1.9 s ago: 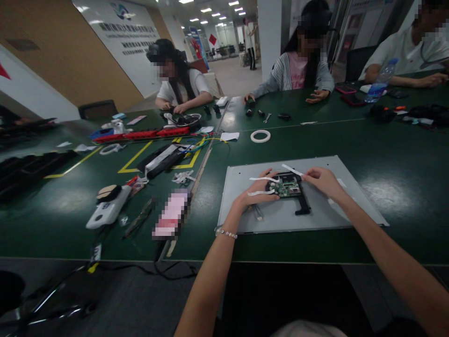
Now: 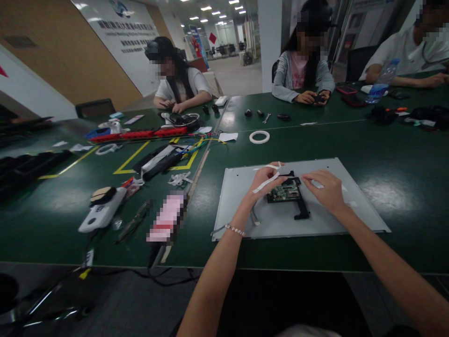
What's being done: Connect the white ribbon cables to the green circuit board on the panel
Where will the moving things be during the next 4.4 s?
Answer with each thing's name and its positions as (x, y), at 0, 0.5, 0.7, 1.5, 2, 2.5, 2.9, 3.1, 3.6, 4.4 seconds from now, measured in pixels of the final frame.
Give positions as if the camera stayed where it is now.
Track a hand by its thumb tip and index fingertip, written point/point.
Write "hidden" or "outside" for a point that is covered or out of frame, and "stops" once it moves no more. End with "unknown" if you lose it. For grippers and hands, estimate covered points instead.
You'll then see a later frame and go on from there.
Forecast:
white ribbon strip: (267, 167) (270, 169) (271, 170) (265, 166) (272, 171) (273, 174) (273, 174) (274, 174) (275, 175) (284, 181)
white ribbon strip: (266, 183) (266, 183) (267, 182) (266, 182) (273, 186) (276, 186) (276, 186) (277, 186) (278, 189) (283, 198)
left hand: (287, 179)/(284, 173) (290, 184)/(290, 173) (288, 180)/(287, 178) (285, 174)/(284, 164) (287, 177)/(286, 161) (287, 180)/(291, 175) (287, 181)/(290, 174) (288, 183)/(289, 172) (290, 185)/(290, 171) (294, 194)/(303, 178)
right hand: (306, 180)/(302, 180) (303, 183)/(299, 183) (303, 183)/(299, 182) (302, 178)/(302, 180) (300, 180)/(301, 176) (302, 184)/(300, 179) (304, 186)/(307, 178) (305, 187)/(309, 179) (307, 184)/(307, 175) (299, 187)/(297, 177)

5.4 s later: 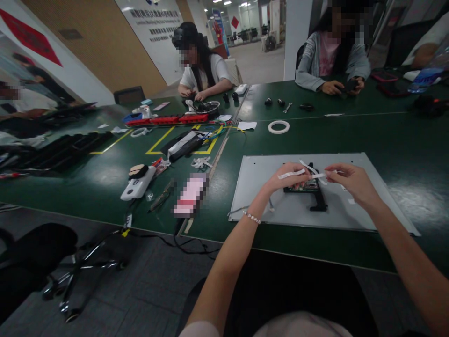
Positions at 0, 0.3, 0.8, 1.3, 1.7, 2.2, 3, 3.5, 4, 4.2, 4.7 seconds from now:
white ribbon strip: (317, 176) (323, 190) (322, 201) (327, 206) (321, 214) stops
white ribbon strip: (291, 174) (301, 193) (310, 208) (302, 209) (299, 204) (297, 199) (275, 181) (270, 179) (271, 181) (271, 182) (272, 189)
left hand: (314, 177)/(311, 180) (313, 190)/(309, 197) (311, 199)/(306, 201) (303, 201)/(297, 199) (298, 201)/(295, 203) (294, 203)/(296, 208) (268, 189)/(273, 175) (271, 186)/(271, 173) (271, 189)/(275, 181) (273, 191)/(275, 179) (278, 196)/(275, 178)
right hand: (325, 173)/(325, 170) (329, 188)/(329, 186) (330, 196)/(328, 192) (341, 194)/(340, 187) (287, 245)/(290, 225) (314, 212)/(304, 203) (279, 193)/(272, 191) (277, 199)/(273, 200) (280, 202)/(274, 202) (275, 221)/(270, 203) (320, 210)/(313, 191)

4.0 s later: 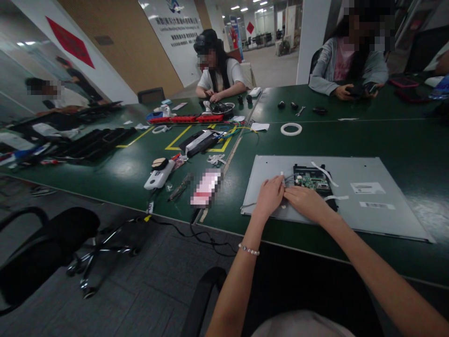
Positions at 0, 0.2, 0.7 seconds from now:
left hand: (283, 185)/(286, 178) (285, 187)/(286, 176) (289, 192)/(286, 176)
right hand: (290, 198)/(284, 197) (285, 214)/(282, 198) (331, 207)/(324, 189)

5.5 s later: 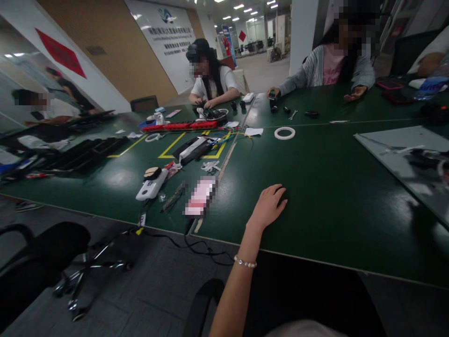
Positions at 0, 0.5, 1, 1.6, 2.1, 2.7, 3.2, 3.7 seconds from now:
white ribbon strip: hidden hidden hidden (320, 174) (321, 196) (316, 193) (304, 153) (303, 164)

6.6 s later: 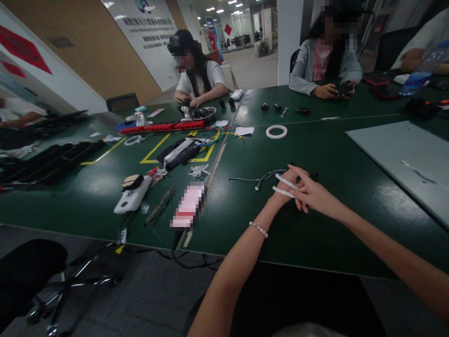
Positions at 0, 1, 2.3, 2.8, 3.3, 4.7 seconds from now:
gray metal panel: (410, 163) (410, 163) (410, 163) hidden hidden (345, 202)
green circuit board in black bracket: (301, 188) (301, 188) (301, 188) (299, 186) (301, 184) (294, 194)
white ribbon strip: (286, 181) (291, 184) (295, 188) (286, 182) (285, 180) (273, 190)
white ribbon strip: (418, 172) hidden (295, 167) (287, 164) (289, 165) (278, 171)
white ribbon strip: (283, 192) (287, 192) (287, 195) (283, 191) (286, 190) (276, 202)
left hand: (307, 180)/(309, 178) (306, 179)/(310, 175) (311, 170)/(317, 164) (293, 164)/(296, 162) (295, 166)/(296, 163) (277, 169)/(283, 169)

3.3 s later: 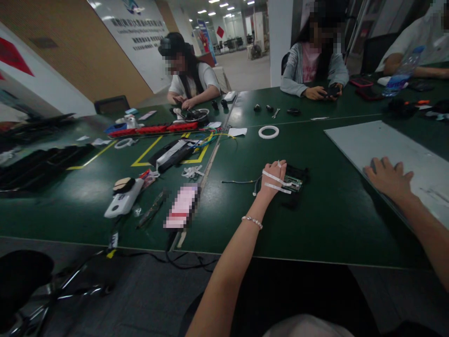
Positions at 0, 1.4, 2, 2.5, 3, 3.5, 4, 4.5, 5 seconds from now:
gray metal panel: hidden (333, 199) (322, 199) (318, 200) (313, 205) (311, 202) (310, 208) stops
green circuit board in black bracket: (291, 182) (283, 190) (294, 191) (292, 196) (289, 205) (288, 207) (287, 214) (292, 210) (303, 199)
white ribbon strip: (277, 179) (265, 188) (274, 187) (269, 196) (261, 209) (258, 212) (255, 221) (261, 218) (265, 223)
white ribbon strip: (280, 164) (270, 173) hidden hidden hidden hidden (256, 206) (262, 201) (263, 204)
white ribbon strip: (278, 188) (267, 199) (272, 195) (267, 206) (260, 221) (257, 224) (255, 236) (260, 231) (263, 236)
left hand: (286, 165)/(286, 162) (268, 168)/(273, 168) (280, 169)/(283, 170) (275, 178)/(278, 181) (266, 189)/(271, 189) (262, 192)/(268, 191) (258, 199)/(264, 197) (266, 195)/(272, 192) (271, 201)/(277, 198)

